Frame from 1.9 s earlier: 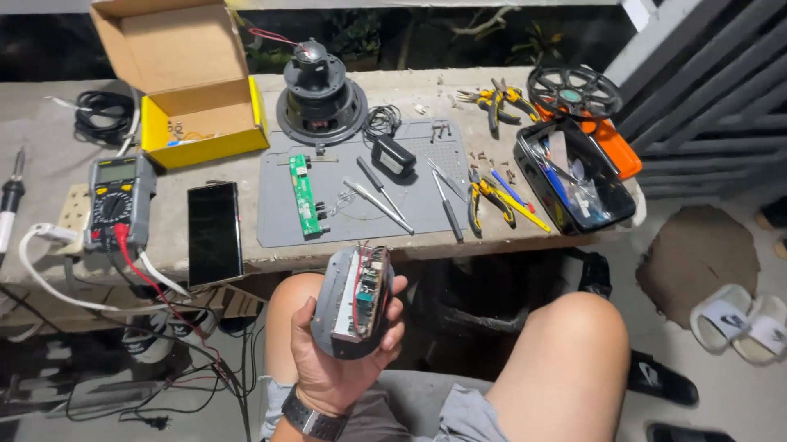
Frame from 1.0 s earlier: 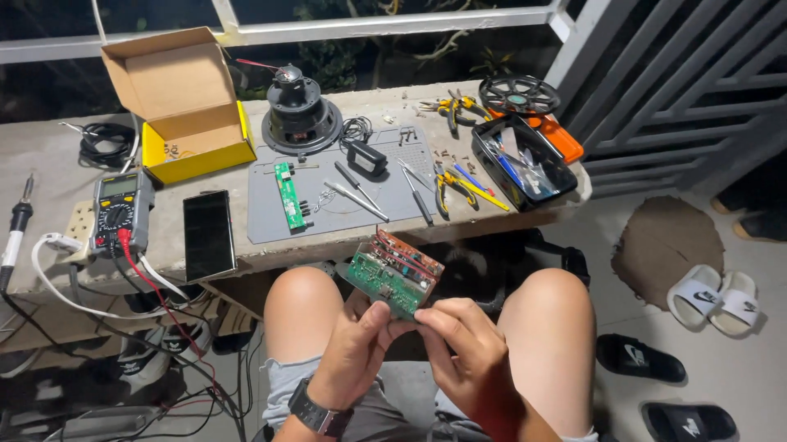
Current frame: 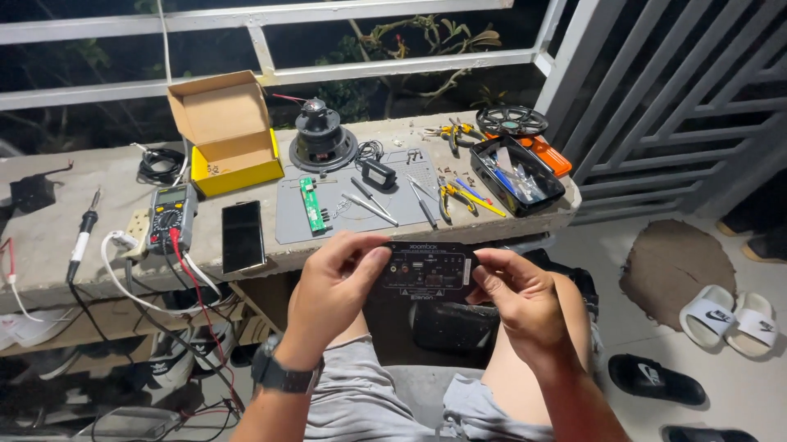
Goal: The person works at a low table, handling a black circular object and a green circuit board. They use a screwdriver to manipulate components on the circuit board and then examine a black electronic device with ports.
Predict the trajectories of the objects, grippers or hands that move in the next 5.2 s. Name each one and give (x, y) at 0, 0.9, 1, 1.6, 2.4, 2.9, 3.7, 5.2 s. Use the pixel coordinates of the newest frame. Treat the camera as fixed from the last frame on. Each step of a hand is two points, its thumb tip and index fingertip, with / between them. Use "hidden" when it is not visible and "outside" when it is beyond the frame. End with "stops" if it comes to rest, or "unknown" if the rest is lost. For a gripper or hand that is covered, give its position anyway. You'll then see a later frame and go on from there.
black oval amplifier module with ports and circuit boards: (424, 270) (460, 266) (460, 263) (460, 219) (445, 230) (443, 230) (435, 229) (437, 187)
left hand: (384, 254)/(391, 250) (428, 260)/(433, 254) (430, 255)/(431, 250) (331, 183)/(371, 199) (338, 209)/(344, 205) (332, 193)/(340, 189) (376, 194)/(389, 189) (388, 185)/(388, 180)
right hand: (479, 274)/(475, 257) (494, 249)/(488, 251) (493, 242)/(488, 244) (505, 192)/(501, 197) (484, 205)/(481, 210) (479, 213)/(477, 215) (473, 206)/(467, 212) (479, 177)/(472, 172)

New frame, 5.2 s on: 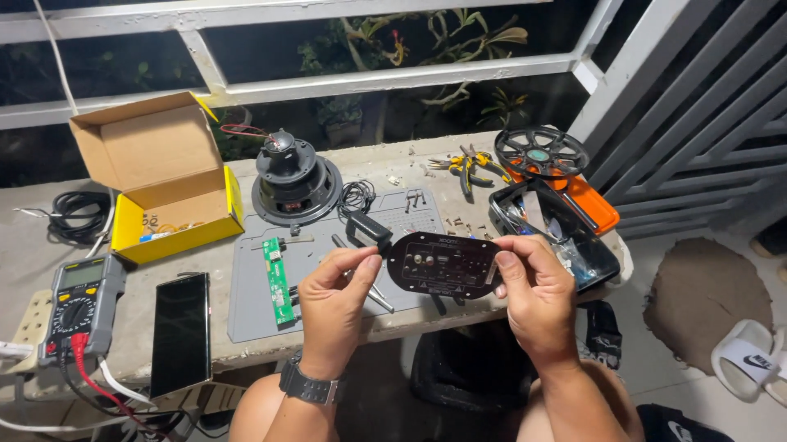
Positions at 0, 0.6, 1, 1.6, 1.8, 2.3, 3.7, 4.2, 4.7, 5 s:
black oval amplifier module with ports and circuit boards: (444, 265) (453, 266) (449, 264) (446, 265) (444, 264) (439, 264) (425, 252) stops
left hand: (375, 261)/(376, 254) (398, 276)/(398, 267) (397, 274)/(396, 266) (399, 274)/(392, 266) (397, 272)/(390, 265) (391, 270)/(385, 263) (376, 262)/(372, 258) (376, 263)/(372, 257) (380, 264)/(375, 254) (385, 265)/(377, 249)
right hand: (502, 254)/(493, 245) (511, 252)/(501, 242) (507, 251)/(496, 238) (502, 253)/(494, 240) (500, 254)/(492, 239) (502, 254)/(489, 240) (478, 266)/(481, 244) stops

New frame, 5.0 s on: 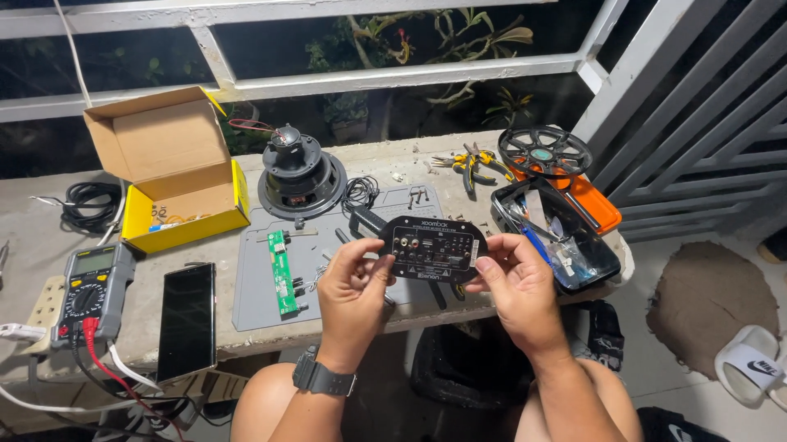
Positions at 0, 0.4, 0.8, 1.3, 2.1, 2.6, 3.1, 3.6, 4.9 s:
left hand: (388, 258)/(380, 242) (397, 262)/(399, 253) (394, 266)/(395, 261) (393, 271)/(397, 265) (402, 271)/(410, 263) stops

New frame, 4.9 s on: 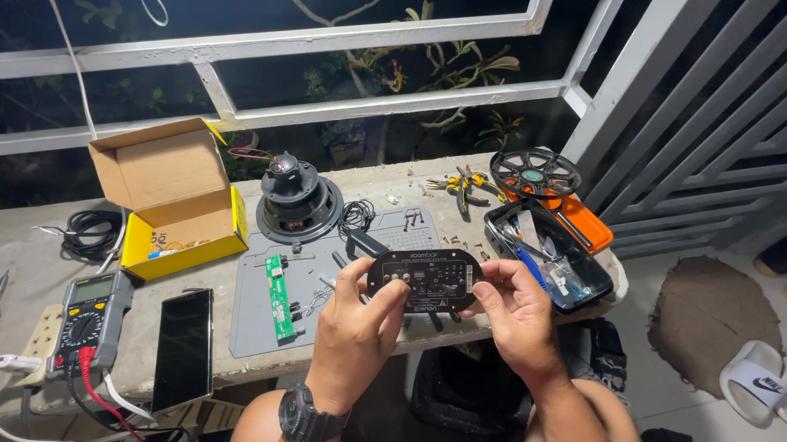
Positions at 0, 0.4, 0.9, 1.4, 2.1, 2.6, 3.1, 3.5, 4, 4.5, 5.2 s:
left hand: (397, 294)/(401, 287) (408, 300)/(416, 287) (404, 295)/(407, 286) (408, 298)/(407, 289) (406, 299)/(405, 289) (402, 294)/(402, 289) (435, 331)/(386, 255) (436, 333)/(386, 264) (433, 330)/(387, 263) (435, 331)/(393, 265) (436, 332)/(391, 258)
right hand: (477, 286)/(479, 273) (475, 286)/(477, 273) (472, 288)/(474, 275) (473, 288)/(475, 275) (471, 290)/(474, 276) (470, 290)/(473, 278) (478, 287)/(476, 273) (513, 279)/(504, 293) (486, 283)/(491, 270) (466, 294)/(473, 260) (469, 291)/(469, 263)

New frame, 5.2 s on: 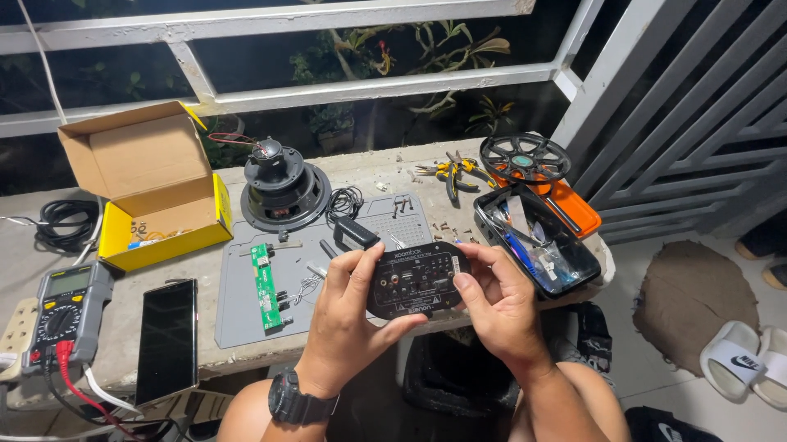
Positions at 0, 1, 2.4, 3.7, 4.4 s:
black oval amplifier module with ports and circuit boards: (417, 281) (413, 269) (345, 267) (371, 264) (371, 262)
left hand: (424, 318)/(378, 244) (410, 296)/(378, 247) (299, 262)/(343, 236) (348, 269)/(369, 247) (347, 267)/(368, 243)
right hand: (457, 277)/(457, 248) (461, 275)/(460, 257) (436, 298)/(435, 297) (443, 292)/(436, 307) (435, 291)/(428, 283)

